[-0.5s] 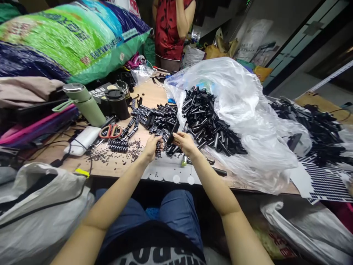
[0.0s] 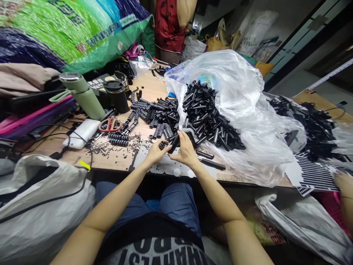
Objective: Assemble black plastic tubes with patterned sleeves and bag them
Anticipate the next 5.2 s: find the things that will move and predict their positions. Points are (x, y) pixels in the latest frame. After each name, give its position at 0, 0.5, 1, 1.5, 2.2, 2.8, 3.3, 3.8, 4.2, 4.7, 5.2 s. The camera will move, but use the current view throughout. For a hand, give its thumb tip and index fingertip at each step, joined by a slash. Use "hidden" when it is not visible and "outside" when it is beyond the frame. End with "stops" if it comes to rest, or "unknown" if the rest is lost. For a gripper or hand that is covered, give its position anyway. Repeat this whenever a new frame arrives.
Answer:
small hammer with yellow-green head: (207, 161) (207, 161) (207, 161) (207, 161) (207, 161) (207, 161) (207, 161) (196, 164) (184, 167) (191, 163) (203, 168)
black plastic tube: (174, 144) (176, 168) outside (150, 82) (172, 153) (170, 157) (174, 158) (169, 159) (163, 161) hidden hidden
black-and-white patterned sleeve: (164, 144) (162, 154) (171, 158) (173, 149) (162, 150) (165, 159) (172, 159) (168, 160) (162, 162) hidden hidden
left hand: (170, 146)/(167, 143) (155, 153)/(158, 149) (169, 163)/(175, 156) (169, 157)/(176, 150) (166, 136)/(170, 135) (171, 142)/(173, 146) (174, 160)/(175, 151) (165, 162)/(171, 157) (178, 172)/(174, 156) (141, 160)/(146, 149) (129, 126)/(127, 125)
right hand: (170, 156)/(177, 132) (173, 180)/(177, 155) (20, 119)/outside (150, 72)/(151, 50) (169, 168)/(174, 135) (164, 173)/(171, 142) (170, 166)/(179, 149) (196, 167)/(194, 169) (184, 170)/(182, 175) (194, 164)/(193, 170) (202, 165)/(204, 165)

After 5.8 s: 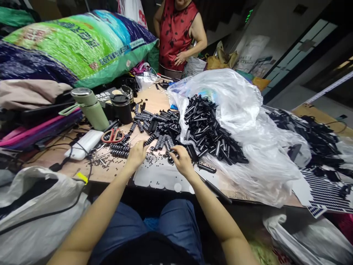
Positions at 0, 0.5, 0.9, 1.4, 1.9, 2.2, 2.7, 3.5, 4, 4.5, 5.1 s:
black-and-white patterned sleeve: (149, 141) (154, 163) (148, 162) (145, 158) (136, 158) (115, 159) (115, 159) (126, 160) (121, 161) (100, 163) (74, 175)
left hand: (147, 146)/(146, 142) (149, 163)/(150, 161) (152, 163)/(152, 158) (149, 158)/(150, 153) (139, 159)/(139, 150) (118, 156)/(120, 152) (119, 155)/(122, 152) (130, 158)/(132, 153) (125, 160)/(126, 155) (103, 159)/(107, 155) (63, 162)/(74, 162)
right hand: (171, 152)/(170, 149) (162, 162)/(161, 163) (151, 148)/(149, 149) (150, 153)/(150, 147) (143, 158)/(136, 154) (130, 136)/(128, 136) (131, 139)/(130, 136) (132, 155)/(128, 153) (124, 158)/(124, 154) (108, 162)/(100, 159) (89, 156)/(88, 154)

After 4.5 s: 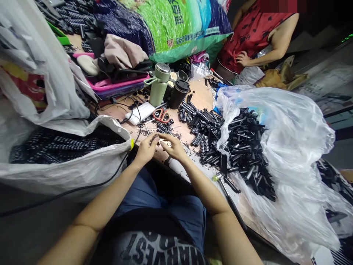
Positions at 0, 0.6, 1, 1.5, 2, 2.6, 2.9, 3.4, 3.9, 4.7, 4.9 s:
small hammer with yellow-green head: (230, 201) (230, 201) (230, 201) (230, 201) (230, 201) (230, 201) (230, 201) (230, 201) (230, 201) (228, 198) (209, 195)
black-and-white patterned sleeve: (154, 139) (134, 140) (173, 145) (197, 159) (193, 157) (206, 164) (209, 171) (205, 178) (207, 177) (196, 173) hidden
black plastic tube: hidden hidden hidden hidden (214, 133) (218, 168) (215, 175) (212, 180) (209, 178) (197, 174) hidden
left hand: (158, 138)/(159, 134) (133, 126)/(136, 129) (176, 146)/(176, 140) (200, 160)/(201, 151) (198, 157)/(197, 150) (218, 159)/(213, 155) (220, 162)/(216, 163) (213, 167)/(214, 173) (212, 178)/(212, 170) (204, 186)/(206, 174) (203, 189)/(206, 175)
right hand: (161, 142)/(156, 136) (142, 127)/(142, 125) (180, 143)/(176, 138) (203, 168)/(197, 163) (212, 134)/(212, 131) (207, 180)/(224, 155) (203, 189)/(223, 160) (200, 197)/(218, 166) (196, 186)/(214, 170) (230, 202)/(222, 203) (211, 197)/(206, 200)

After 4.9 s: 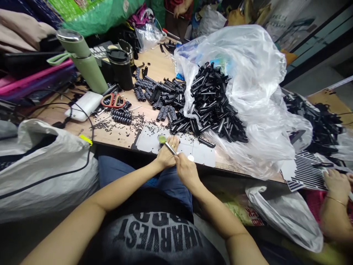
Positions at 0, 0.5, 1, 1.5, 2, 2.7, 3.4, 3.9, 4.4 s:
small hammer with yellow-green head: (176, 155) (199, 146) (202, 154) (203, 153) (207, 157) stops
black-and-white patterned sleeve: hidden hidden hidden hidden (157, 111) (159, 114) (168, 107) hidden hidden
black plastic tube: hidden hidden hidden hidden hidden hidden (179, 124) (169, 138) (173, 137)
left hand: (178, 154)/(178, 141) (56, 130)/(53, 119) (141, 90)/(132, 87) (139, 102)/(139, 91) (157, 119)/(156, 101) (154, 123)/(157, 117) (164, 116)/(164, 116) (142, 96)/(146, 92) (159, 99)/(156, 98)
right hand: (177, 156)/(177, 160) (199, 147)/(198, 153) (201, 153)/(203, 151) (197, 142)/(196, 140) (187, 143)/(187, 141) (167, 126)/(168, 126) (172, 130)/(179, 114) (164, 152)/(171, 124) (165, 149)/(178, 124)

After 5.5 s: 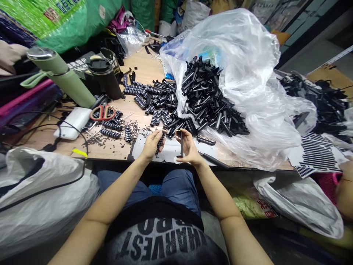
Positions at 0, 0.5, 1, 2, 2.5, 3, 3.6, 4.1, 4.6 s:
black plastic tube: (182, 144) (169, 147) (169, 148) (177, 146) (179, 151) (178, 151) (174, 144) (171, 148) (171, 147)
black-and-white patterned sleeve: (161, 141) (163, 145) (165, 149) (169, 152) (171, 155) (171, 155) (165, 138) (167, 148) (168, 148)
left hand: (163, 132)/(166, 132) (165, 132)/(169, 130) (171, 132)/(172, 135) (176, 152)/(176, 151) (173, 155)/(177, 154) (175, 155)/(177, 153) (179, 144)/(170, 144) (169, 131)/(172, 135) (172, 129)/(174, 138)
right hand: (178, 161)/(180, 128) (164, 166)/(170, 129) (164, 167)/(170, 131) (176, 142)/(180, 148) (177, 147)/(182, 150) (176, 145)/(179, 149) (172, 159)/(173, 129) (166, 168)/(172, 132) (165, 166)/(172, 131)

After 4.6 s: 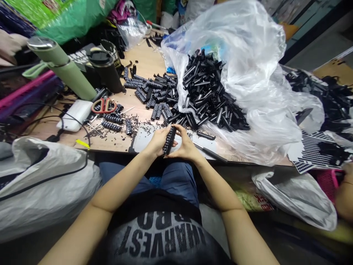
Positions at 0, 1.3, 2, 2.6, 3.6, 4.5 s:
small hammer with yellow-green head: (208, 152) (202, 147) (196, 152) (175, 158) (201, 147) (209, 150)
black-and-white patterned sleeve: (168, 141) (176, 143) (171, 142) hidden hidden hidden
left hand: (173, 122)/(175, 131) (176, 143)/(180, 140) (170, 143)/(177, 139) (181, 156)/(177, 139) unknown
right hand: (165, 158)/(172, 124) (200, 146)/(205, 141) (197, 153)/(197, 161) (177, 159)/(180, 163) (202, 148)/(205, 145) (181, 116)/(171, 122)

